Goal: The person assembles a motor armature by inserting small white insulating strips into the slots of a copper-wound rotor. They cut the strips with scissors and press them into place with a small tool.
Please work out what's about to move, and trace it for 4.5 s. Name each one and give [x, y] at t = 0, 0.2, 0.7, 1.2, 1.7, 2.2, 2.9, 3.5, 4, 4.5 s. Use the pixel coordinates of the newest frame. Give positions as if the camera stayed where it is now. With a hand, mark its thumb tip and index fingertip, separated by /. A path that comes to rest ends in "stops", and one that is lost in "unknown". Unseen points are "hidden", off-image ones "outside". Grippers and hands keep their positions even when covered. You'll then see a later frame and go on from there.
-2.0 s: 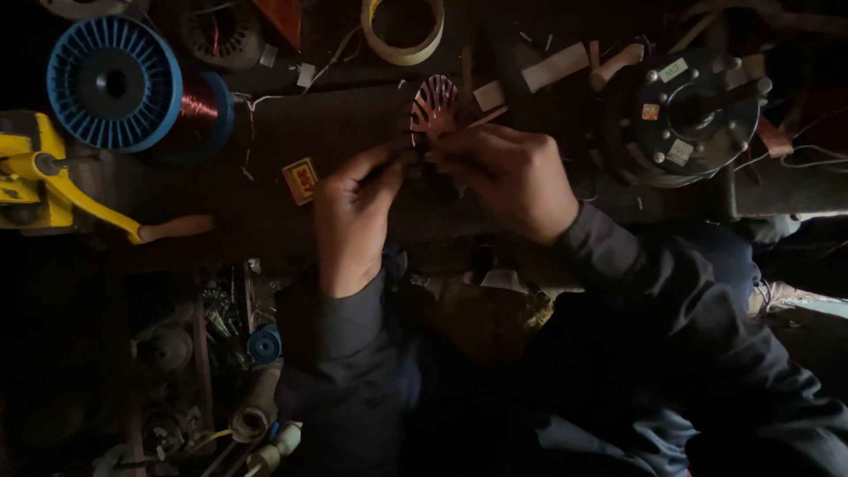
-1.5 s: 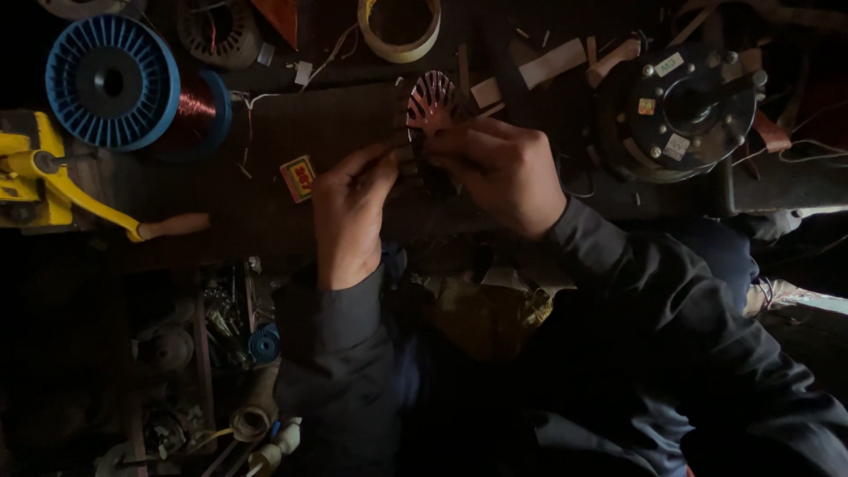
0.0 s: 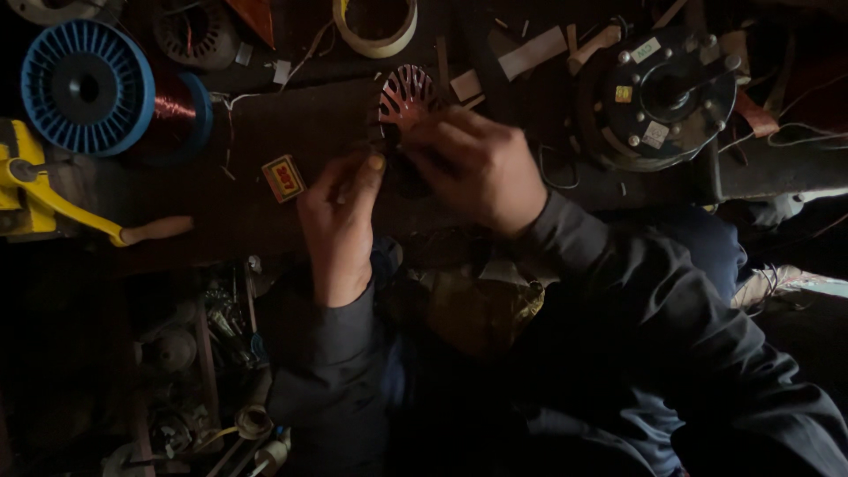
small white insulating paper piece: hidden [437, 129] [362, 171] [387, 131] [422, 144] [439, 143] [428, 150] [422, 139] [412, 134] [411, 137]
large dark scissors: [497, 93] [497, 93] [497, 93] [506, 117] [511, 216] [483, 224] [483, 221] [478, 223] [481, 215] [483, 214]
left hand: [370, 162]/[372, 155] [345, 160]/[340, 148] [388, 159]/[362, 177] [392, 143]/[365, 112] [421, 155]/[408, 119] [434, 158]/[423, 129] [428, 157]/[418, 126] [425, 149]/[405, 117] [418, 148]/[401, 111] [415, 147]/[400, 110]
right hand: [417, 151]/[415, 132] [450, 139]/[452, 120] [481, 145]/[482, 103] [518, 157]/[531, 102] [529, 276]/[498, 234] [476, 304]/[463, 246] [484, 297]/[471, 251] [475, 302]/[464, 246] [485, 292]/[472, 241] [485, 289]/[471, 246]

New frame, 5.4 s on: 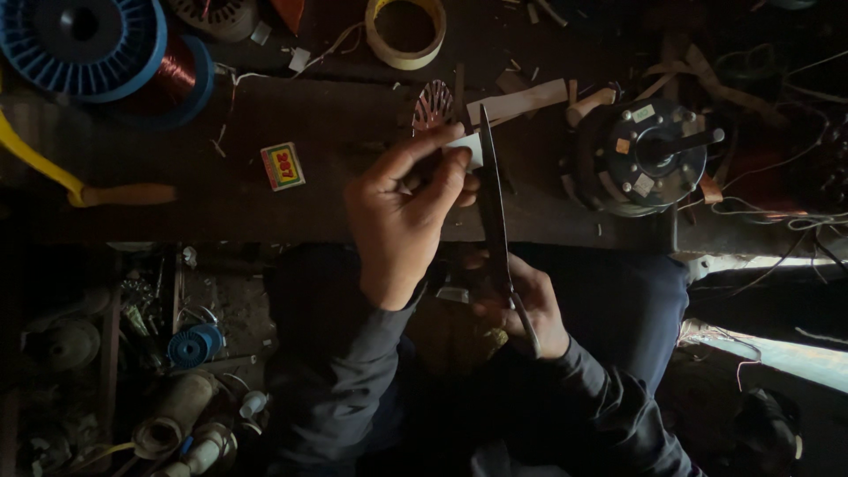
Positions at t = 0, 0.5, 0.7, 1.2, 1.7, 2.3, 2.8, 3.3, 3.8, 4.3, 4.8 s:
slotted metal rotor with shaft: [433, 119] [433, 119] [433, 119] [433, 119] [433, 119] [433, 119] [429, 150] stops
small white insulating paper piece: [464, 151] [454, 154] [454, 148] [411, 139] [435, 151] [462, 164] [441, 168] [430, 165] [436, 168] hidden hidden
large dark scissors: [497, 233] [492, 235] [495, 225] [528, 161] [521, 132] stops
left hand: [461, 161]/[456, 129] [455, 158]/[451, 129] [452, 157]/[449, 128] [415, 142]/[405, 108] [428, 181]/[415, 140] [401, 159]/[398, 148] [398, 178]/[400, 159] [398, 185]/[401, 163] [395, 180]/[399, 162] stops
right hand: [480, 312]/[471, 258] [477, 312]/[468, 265] [481, 303]/[476, 263] [526, 203]/[561, 167] [439, 196]/[432, 156] [467, 184]/[476, 151] [445, 181]/[448, 151] [442, 173]/[442, 157] [444, 179]/[446, 133] [435, 175]/[436, 151] [438, 173]/[441, 149]

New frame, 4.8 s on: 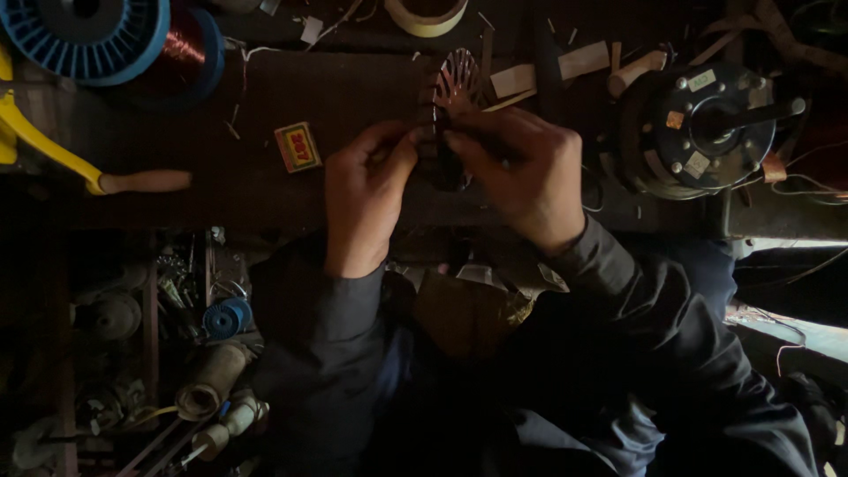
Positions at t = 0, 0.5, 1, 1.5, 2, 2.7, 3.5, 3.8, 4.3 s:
slotted metal rotor with shaft: [448, 119] [452, 116] [468, 114] [465, 100] [470, 102] [502, 101] [489, 110] [477, 106] [475, 111]
small white insulating paper piece: hidden hidden [445, 129] hidden hidden [526, 61] [508, 85] [489, 74] [489, 82]
left hand: [411, 143]/[417, 130] [405, 142]/[416, 131] [396, 126]/[405, 119] [363, 104]/[368, 151] [386, 91]/[398, 63] [426, 111]/[449, 67] [423, 120]/[433, 83] [402, 121]/[422, 82] [408, 121]/[416, 79]
right hand: [458, 139]/[462, 112] [462, 134]/[464, 127] [512, 134]/[506, 107] [506, 151]/[517, 119] [451, 169]/[492, 86] [577, 61]/[530, 57] [549, 87]/[519, 70] [512, 120]/[493, 95] [511, 128]/[492, 104]

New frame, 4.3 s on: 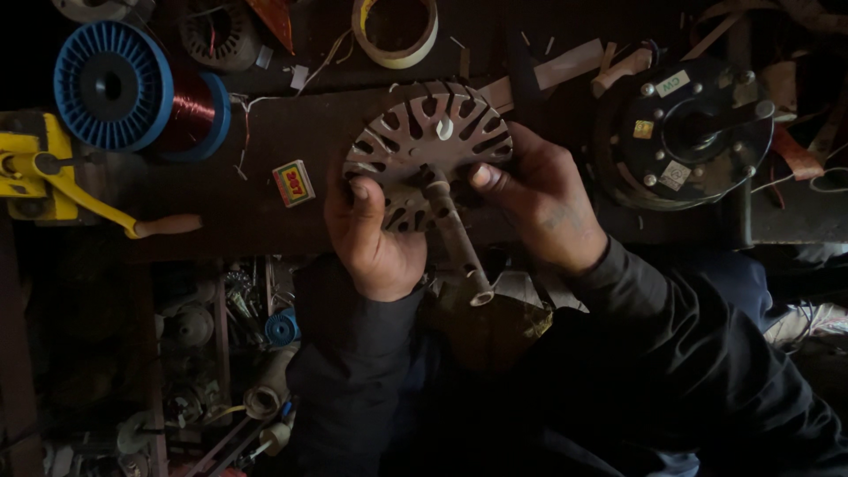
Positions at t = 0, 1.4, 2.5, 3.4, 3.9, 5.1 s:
slotted metal rotor with shaft: [428, 162] [407, 144] [394, 78] [406, 62] stops
small white insulating paper piece: [445, 129] [396, 150] [677, 96] [644, 97] hidden [562, 97]
long white insulating paper strip: [543, 74] [543, 74] [543, 74] [543, 74] [588, 85] [578, 84]
left hand: [358, 182]/[374, 133] [375, 145]/[375, 162] [396, 82]/[350, 65] [518, 99]/[523, 97] [523, 91]/[524, 67] [486, 90]/[472, 61]
right hand: [473, 170]/[460, 144] [423, 160]/[415, 140] [713, 105]/[745, 90] [679, 99]/[706, 91] [632, 89]/[651, 85] [575, 110]/[594, 85]

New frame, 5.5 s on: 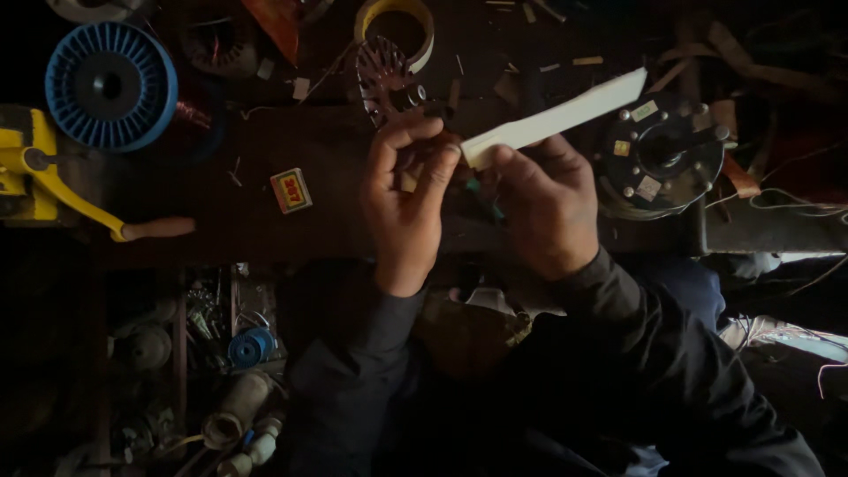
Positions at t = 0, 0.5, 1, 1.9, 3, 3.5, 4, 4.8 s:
small white insulating paper piece: [482, 155] [482, 154] [476, 154] [477, 154] [421, 142] [447, 126] [458, 151] [468, 167]
large dark scissors: [531, 95] [531, 95] [531, 95] [531, 95] [545, 177] [562, 188] [523, 226] [526, 221]
long white insulating paper strip: [554, 119] [558, 128] [560, 128] [567, 145] [507, 81] [540, 63] [537, 118] [551, 139]
left hand: [453, 155]/[441, 127] [462, 162]/[464, 145] [458, 159]/[460, 142] [471, 173]/[466, 150] [422, 154]/[413, 134] [440, 144]/[429, 126] [446, 161]/[440, 144] [460, 176]/[458, 160]
right hand: [507, 152]/[497, 139] [503, 154]/[499, 142] [503, 152]/[488, 151] [497, 164]/[503, 146] [527, 232]/[548, 198] [543, 270]/[561, 215] [522, 321]/[500, 246] [511, 314]/[503, 241]

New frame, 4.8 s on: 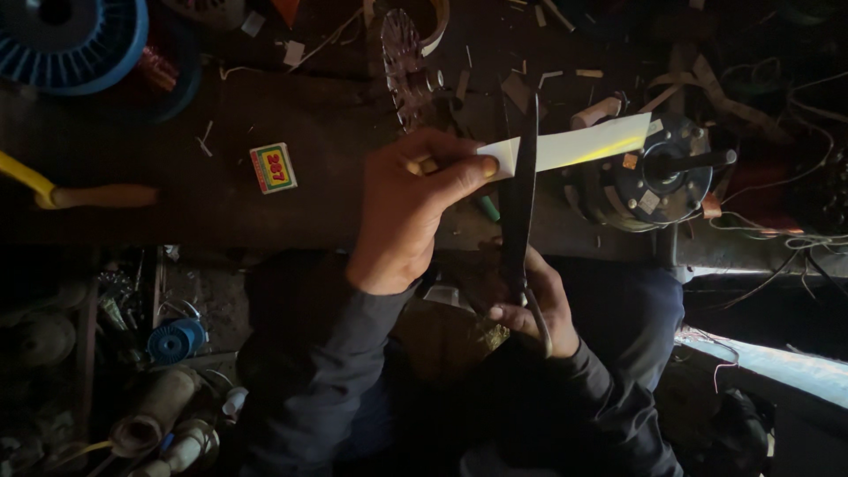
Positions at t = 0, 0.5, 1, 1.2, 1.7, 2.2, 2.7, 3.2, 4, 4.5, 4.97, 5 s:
small white insulating paper piece: [496, 160] [495, 165] [491, 157] [482, 176] [462, 224] [462, 224] hidden hidden hidden hidden hidden hidden
large dark scissors: [521, 225] [519, 222] [545, 194] [535, 181] [521, 146] [509, 125] stops
long white insulating paper strip: [566, 147] [570, 146] [546, 97] stops
small white insulating paper piece: hidden hidden [498, 143] [478, 165] [460, 160] [494, 161] [511, 176] [519, 183] [536, 213] [521, 187] [524, 177] [522, 175]
left hand: [480, 169]/[478, 153] [481, 170]/[481, 155] [495, 165]/[482, 150] [485, 175]/[464, 162] [466, 163]/[472, 145] [483, 164]/[482, 153] [500, 177]/[503, 169] [511, 188]/[509, 173] [529, 210]/[523, 222] [507, 179]/[507, 172] [520, 174]/[513, 168] [518, 177]/[513, 170]
right hand: [498, 316]/[493, 242] [495, 310]/[492, 251] [508, 276]/[522, 226] [516, 250]/[553, 202] [516, 196]/[542, 178] [498, 171]/[507, 150] [516, 188]/[528, 172] [540, 186]/[542, 178] [539, 215]/[546, 206] [529, 206]/[544, 187] [522, 193]/[537, 174] [525, 192]/[538, 176]

